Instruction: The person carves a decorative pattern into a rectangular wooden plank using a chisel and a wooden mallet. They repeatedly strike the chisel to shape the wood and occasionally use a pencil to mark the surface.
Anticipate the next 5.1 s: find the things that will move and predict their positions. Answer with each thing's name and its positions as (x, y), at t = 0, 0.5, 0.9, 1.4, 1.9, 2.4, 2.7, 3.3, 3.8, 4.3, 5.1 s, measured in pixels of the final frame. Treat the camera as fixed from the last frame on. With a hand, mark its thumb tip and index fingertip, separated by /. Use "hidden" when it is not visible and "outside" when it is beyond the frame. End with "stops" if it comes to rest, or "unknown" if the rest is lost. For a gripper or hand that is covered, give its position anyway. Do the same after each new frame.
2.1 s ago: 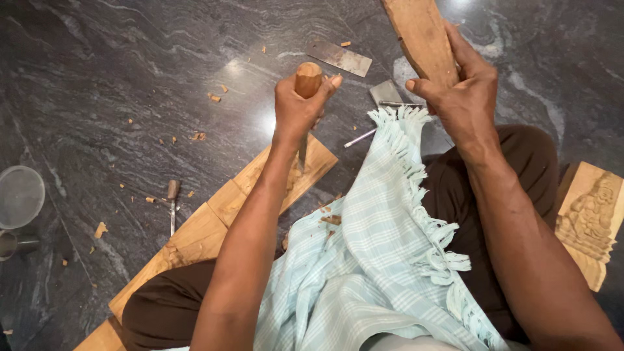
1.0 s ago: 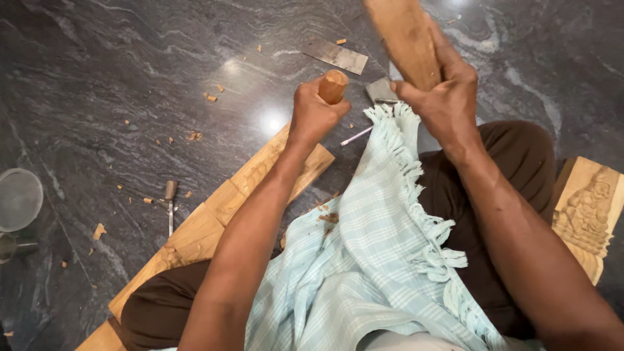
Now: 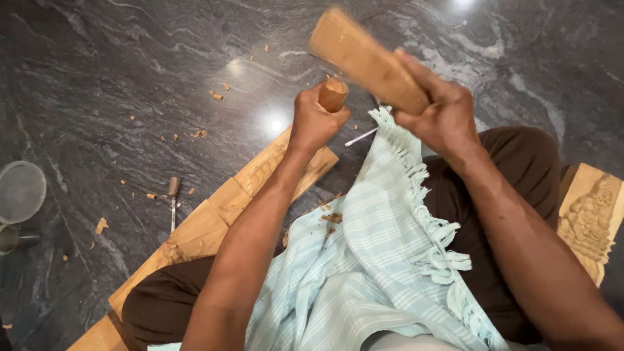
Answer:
wooden block mallet: (369, 62) (357, 69) (381, 45) (406, 37) (400, 40) (404, 41) (406, 41) (406, 41) (396, 48) (387, 48) (415, 46)
large chisel with orange wooden handle: (330, 101) (321, 108) (245, 114) (301, 93) (310, 92) (314, 92) (317, 94) (327, 97) (328, 96) (335, 96) (330, 98)
left hand: (344, 107)/(342, 94) (338, 112)/(335, 98) (273, 105)/(269, 99) (333, 78)/(321, 90) (341, 81)/(329, 91) (345, 83)/(334, 91) (350, 86)/(338, 91) (359, 92)/(343, 99) (352, 94)/(344, 90) (348, 104)/(347, 91) (345, 102)/(343, 94)
right hand: (396, 112)/(402, 51) (391, 109)/(394, 57) (402, 97)/(419, 36) (403, 91)/(434, 27) (398, 92)/(429, 28) (399, 92)/(429, 27) (399, 90)/(431, 26) (399, 91)/(432, 25) (393, 99)/(423, 32) (392, 102)/(416, 36) (402, 94)/(437, 29)

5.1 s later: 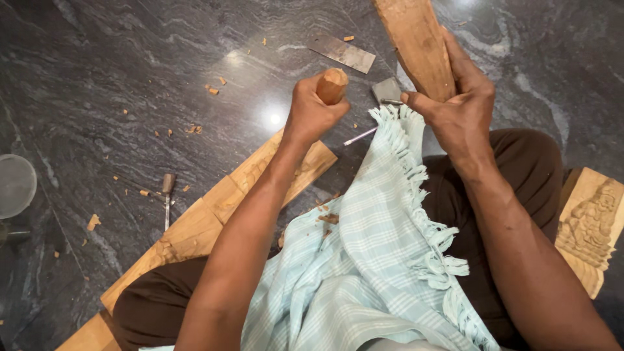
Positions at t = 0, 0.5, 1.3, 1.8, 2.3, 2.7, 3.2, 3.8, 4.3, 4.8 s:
wooden block mallet: (418, 45) (368, 63) (361, 54) (359, 47) (365, 26) (346, 36) (382, 28) (385, 31) (348, 43) (345, 44)
large chisel with orange wooden handle: (330, 96) (333, 99) (327, 93) (315, 92) (306, 89) (282, 95) (269, 93) (301, 92) (308, 88) (310, 93)
left hand: (344, 100)/(343, 92) (347, 103)/(348, 91) (339, 98)/(334, 93) (331, 96)/(327, 91) (323, 94)/(316, 96) (302, 96)/(295, 95) (291, 74)/(283, 87) (321, 86)/(316, 78) (325, 89)/(321, 80) (325, 94)/(317, 92)
right hand: (403, 94)/(442, 28) (393, 118)/(402, 56) (385, 106)/(393, 43) (380, 103)/(391, 39) (368, 78)/(384, 8) (366, 92)/(379, 23) (383, 84)/(406, 21) (374, 79)/(407, 13) (372, 97)/(381, 32) (368, 99)/(376, 34)

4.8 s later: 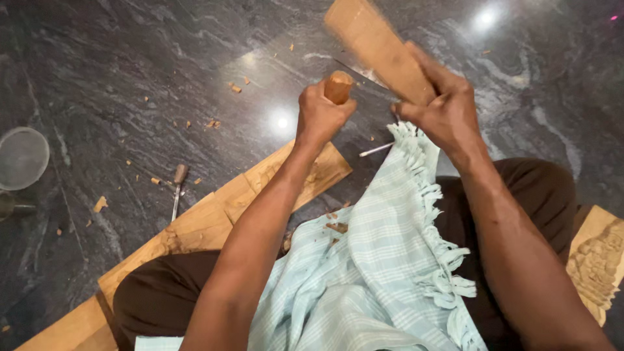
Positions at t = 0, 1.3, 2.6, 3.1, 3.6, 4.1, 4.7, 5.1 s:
wooden block mallet: (380, 51) (420, 35) (385, 34) (416, 31) (412, 36) (406, 37) (386, 46) (373, 56)
large chisel with orange wooden handle: (335, 96) (301, 83) (315, 87) (288, 83) (294, 87) (297, 87) (336, 91) (334, 95)
left hand: (351, 99)/(342, 96) (322, 76)/(313, 78) (331, 88)/(324, 77) (306, 73)/(299, 71) (312, 78)/(305, 74) (315, 80)/(310, 74) (348, 94)/(345, 76) (346, 96)/(340, 81)
right hand: (395, 108)/(412, 45) (411, 89)/(441, 26) (391, 86)/(410, 18) (401, 75)/(441, 7) (393, 81)/(433, 12) (390, 84)/(426, 17) (395, 102)/(420, 34) (401, 91)/(401, 52)

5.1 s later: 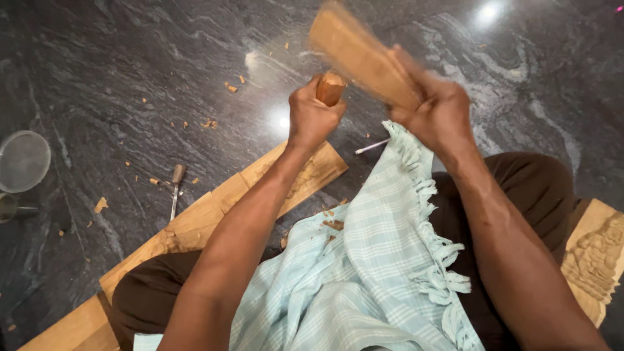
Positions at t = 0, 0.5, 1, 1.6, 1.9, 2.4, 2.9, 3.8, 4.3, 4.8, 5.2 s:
wooden block mallet: (366, 59) (414, 39) (416, 42) (363, 59) (360, 55) (351, 53) (352, 51) (429, 43) (421, 93) (412, 102) (425, 101)
large chisel with orange wooden handle: (328, 98) (304, 92) (314, 91) (324, 96) (320, 94) (316, 92) (315, 96) (214, 167) (250, 184) (226, 177) (263, 122)
left hand: (340, 98)/(334, 84) (323, 84)/(315, 75) (331, 86)/(324, 84) (338, 95)/(335, 81) (335, 95)/(331, 82) (331, 94)/(325, 82) (330, 98)/(325, 88) (251, 115)/(240, 112) (287, 162)/(284, 163) (263, 155)/(267, 158) (260, 124)/(263, 127)
right hand: (394, 93)/(393, 54) (406, 86)/(441, 22) (406, 89)/(441, 25) (393, 114)/(401, 55) (386, 109)/(396, 47) (383, 104)/(384, 45) (378, 103)/(384, 43) (417, 110)/(431, 81) (410, 145)/(419, 132) (403, 147)/(412, 138) (411, 139)/(420, 137)

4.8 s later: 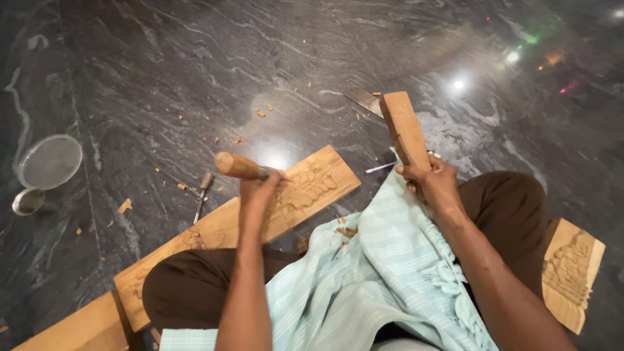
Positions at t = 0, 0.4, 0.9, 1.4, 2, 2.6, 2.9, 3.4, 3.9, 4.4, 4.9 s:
wooden block mallet: (407, 135) (416, 136) (416, 133) (417, 134) (414, 134) (412, 134) (408, 133) (407, 132) (405, 132) (387, 123) (331, 183)
large chisel with orange wooden handle: (257, 173) (282, 139) (276, 147) stops
small chisel with dark handle: (203, 194) (203, 194) (204, 176) (205, 157) (288, 178) (273, 177) (276, 174) (287, 182) (290, 188) (296, 186) (308, 192)
left hand: (277, 168)/(279, 172) (271, 146)/(272, 149) (217, 176)/(214, 176) (210, 168)/(205, 162) (300, 180)/(292, 176) (291, 178)/(293, 175) (293, 177)/(295, 175) (304, 182)/(305, 179) (305, 183)/(306, 180) (309, 185)/(310, 181) (311, 190)/(312, 182)
right hand: (399, 170)/(406, 164) (405, 165)/(411, 164) (405, 163)/(411, 161) (406, 164)/(412, 163) (404, 165)/(410, 163) (402, 165)/(408, 163) (400, 165)/(406, 161) (400, 166)/(406, 161) (398, 165)/(404, 160) (382, 175)/(398, 152) (360, 210)/(356, 172)

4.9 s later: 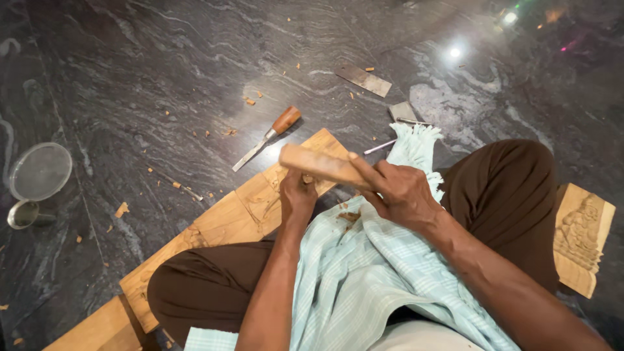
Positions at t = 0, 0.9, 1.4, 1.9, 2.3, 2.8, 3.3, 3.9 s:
wooden block mallet: (330, 168) (336, 150) (355, 136) (349, 136) (328, 163) (329, 162) (356, 137) (326, 162)
small chisel with dark handle: (307, 179) (306, 171) (290, 168) (299, 167) (305, 171) (313, 176) (287, 171) (307, 177)
right hand: (361, 193)/(354, 154) (358, 184)/(367, 140) (368, 176)/(382, 129) (363, 178)/(379, 129) (356, 188)/(351, 153) (356, 189)/(352, 155) (368, 177)/(384, 129) (359, 187)/(358, 152)

